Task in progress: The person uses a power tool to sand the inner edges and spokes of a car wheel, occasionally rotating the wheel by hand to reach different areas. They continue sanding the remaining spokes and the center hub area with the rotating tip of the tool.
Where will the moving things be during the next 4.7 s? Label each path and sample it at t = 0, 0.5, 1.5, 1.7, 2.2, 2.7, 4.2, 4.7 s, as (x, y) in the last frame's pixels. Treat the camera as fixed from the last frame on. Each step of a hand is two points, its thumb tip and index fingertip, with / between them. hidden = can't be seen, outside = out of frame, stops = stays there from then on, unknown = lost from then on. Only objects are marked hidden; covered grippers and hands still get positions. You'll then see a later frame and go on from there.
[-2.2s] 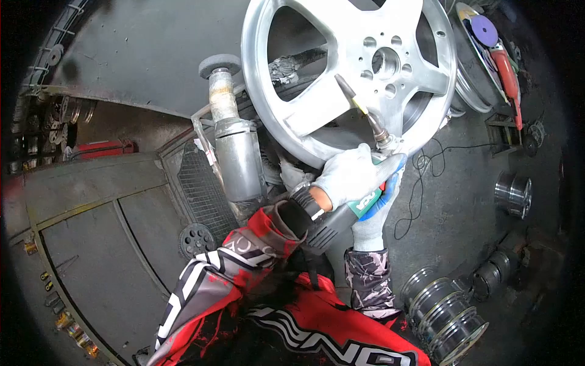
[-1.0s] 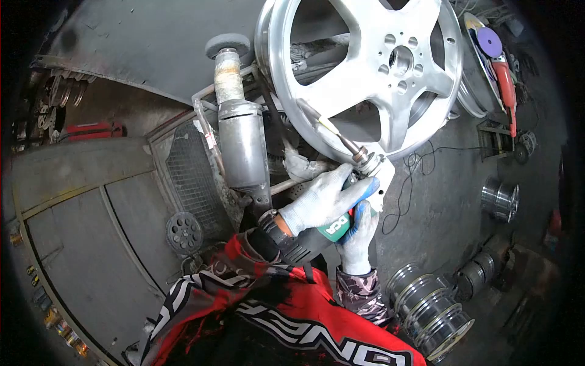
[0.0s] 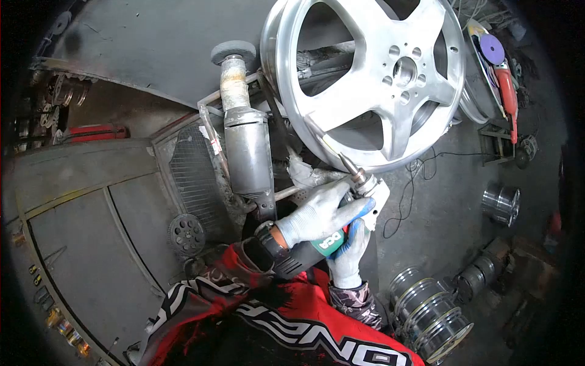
green angle grinder with sanding tip: (340, 231) (334, 230) (309, 211) (308, 217) (314, 213) (309, 213) (320, 215) (319, 216)
left hand: (360, 201)/(356, 183) (344, 212)/(357, 192) (300, 200)/(316, 170) (297, 207)/(314, 178) (306, 197)/(323, 173) (303, 198)/(322, 170) (320, 202)/(338, 178) (316, 200)/(336, 180)
right hand: (353, 217)/(348, 198) (341, 219)/(370, 199) (286, 208)/(359, 193) (285, 215)/(358, 201) (294, 209)/(364, 196) (289, 214)/(362, 199) (310, 213)/(377, 199) (303, 215)/(372, 202)

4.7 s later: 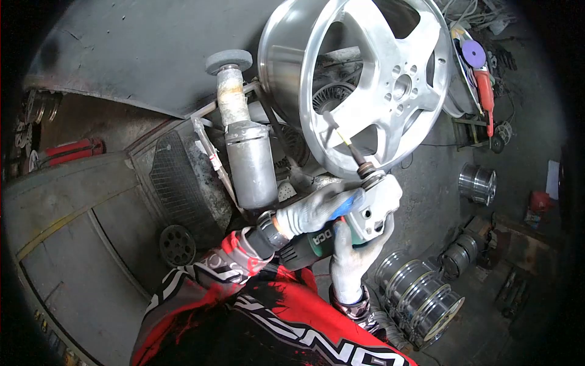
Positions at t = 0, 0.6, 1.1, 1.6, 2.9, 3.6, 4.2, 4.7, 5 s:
green angle grinder with sanding tip: (345, 224) (333, 246) (349, 234) (381, 206) (390, 255) (447, 297) (503, 218) (504, 190) (509, 183)
silver five-spoke car wheel: (383, 86) (383, 86) (383, 86) (383, 86) (383, 86) (383, 86) (383, 82) (374, 77) (382, 80)
left hand: (342, 211)/(359, 193) (342, 230)/(355, 213) (358, 220)/(370, 204) (406, 181)/(406, 173) (405, 247)/(396, 226) (269, 254)/(269, 247) (342, 158)/(304, 143) (333, 148)/(317, 144) (325, 134)/(307, 122)
right hand: (331, 225)/(385, 207) (325, 247)/(371, 227) (350, 231)/(381, 209) (394, 199)/(408, 182) (416, 250)/(408, 221) (458, 310)/(461, 282) (517, 229)/(511, 200) (521, 193)/(508, 167) (525, 190)/(512, 163)

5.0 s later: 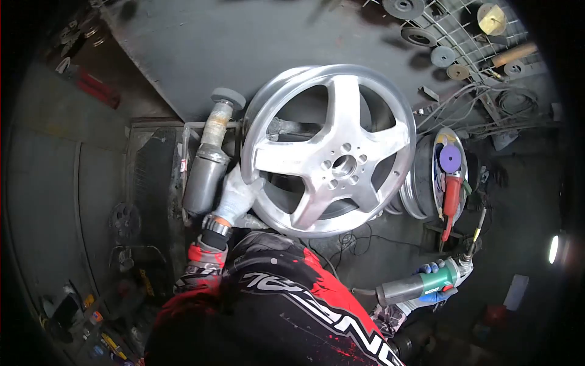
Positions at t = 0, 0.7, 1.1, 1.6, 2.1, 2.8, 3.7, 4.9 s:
green angle grinder with sanding tip: (436, 279) (438, 220) (431, 191) (437, 212) (439, 229) (421, 224) (422, 213) (427, 206)
left hand: (261, 179)/(253, 165) (273, 95)/(273, 70) (400, 167)/(399, 150) (402, 241)/(400, 206) (375, 160)/(373, 152) (432, 223)/(427, 210) (430, 205)/(424, 197) (430, 203)/(431, 191)
right hand: (455, 289)/(444, 260) (464, 220)/(444, 196) (461, 185)/(435, 161) (461, 217)/(445, 191) (447, 233)/(437, 215) (417, 226)/(426, 213) (417, 212)/(424, 201) (415, 208)/(439, 196)

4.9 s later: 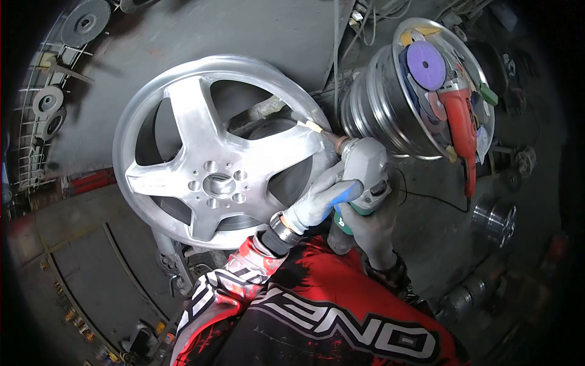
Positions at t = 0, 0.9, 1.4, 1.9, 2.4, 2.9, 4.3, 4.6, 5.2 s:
green angle grinder with sanding tip: (357, 195) (358, 201) (359, 200) (358, 201) (356, 197) (356, 204) (353, 204) (358, 211) (353, 204)
left hand: (354, 194)/(365, 161) (357, 198)/(368, 173) (357, 195)/(365, 167) (361, 193)/(370, 166) (360, 194)/(368, 164) (365, 188)/(369, 168) (359, 200)/(359, 163) (365, 195)/(365, 174) (359, 195)/(365, 169)
right hand: (340, 201)/(387, 164) (342, 207)/(384, 168) (344, 204)/(378, 170) (341, 203)/(377, 169) (340, 199)/(380, 165) (343, 206)/(383, 174) (346, 204)/(374, 174) (352, 210)/(385, 181) (340, 204)/(383, 167)

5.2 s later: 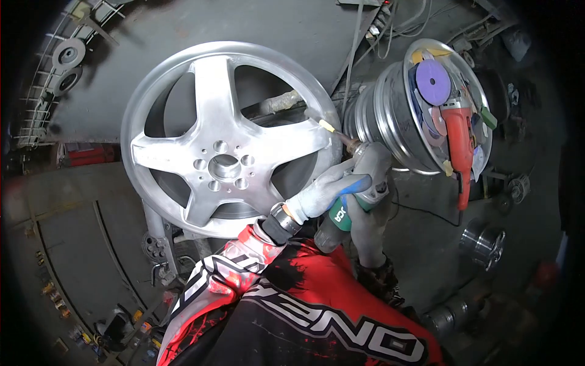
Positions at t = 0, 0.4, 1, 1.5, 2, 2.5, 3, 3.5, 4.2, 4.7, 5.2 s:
green angle grinder with sanding tip: (356, 197) (357, 198) (361, 198) (364, 207) (360, 211) (360, 205) (364, 205) (357, 195) (365, 205) (373, 203) (369, 200)
left hand: (364, 186)/(370, 165) (365, 196)/(373, 174) (368, 187)/(375, 169) (381, 194)/(383, 180) (378, 198)/(372, 187) (372, 199)/(376, 177) (365, 195)/(373, 182) (356, 179)/(368, 169) (366, 195)/(375, 175) (375, 191)/(380, 178) (367, 189)/(375, 179)
right hand: (344, 197)/(386, 167) (349, 206)/(379, 175) (352, 202)/(386, 174) (360, 212)/(390, 187) (359, 211)/(379, 192) (351, 210)/(387, 186) (351, 211)/(391, 185) (343, 201)/(384, 172) (353, 209)/(390, 180) (363, 200)/(394, 175) (355, 208)/(386, 176)

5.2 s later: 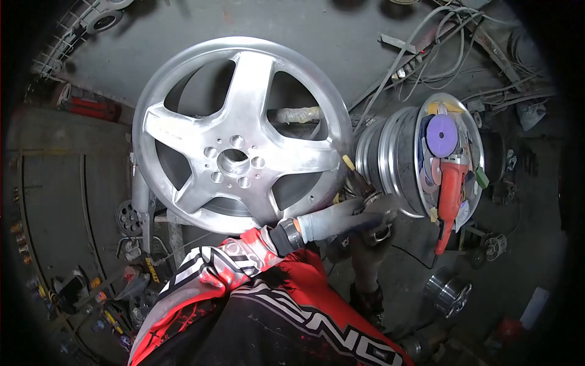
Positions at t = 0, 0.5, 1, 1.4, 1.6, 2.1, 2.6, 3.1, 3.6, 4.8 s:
green angle grinder with sanding tip: (363, 228) (364, 229) (368, 228) (369, 224) (364, 219) (366, 222) (368, 216) stops
left hand: (365, 217)/(372, 210) (373, 217)/(376, 215) (364, 224)/(375, 214) (372, 216)/(380, 210) (367, 216)/(370, 212) (371, 214)/(376, 205) (364, 215)/(371, 198) (370, 198)/(374, 195) (366, 214)/(377, 201) (362, 209)/(371, 196)
right hand: (349, 232)/(382, 210) (351, 232)/(392, 209) (353, 231)/(392, 208) (355, 228)/(396, 205) (350, 227)/(389, 204) (344, 236)/(376, 213) (343, 230)/(379, 203) (345, 225)/(387, 199) (346, 229)/(383, 205) (344, 221)/(389, 198)

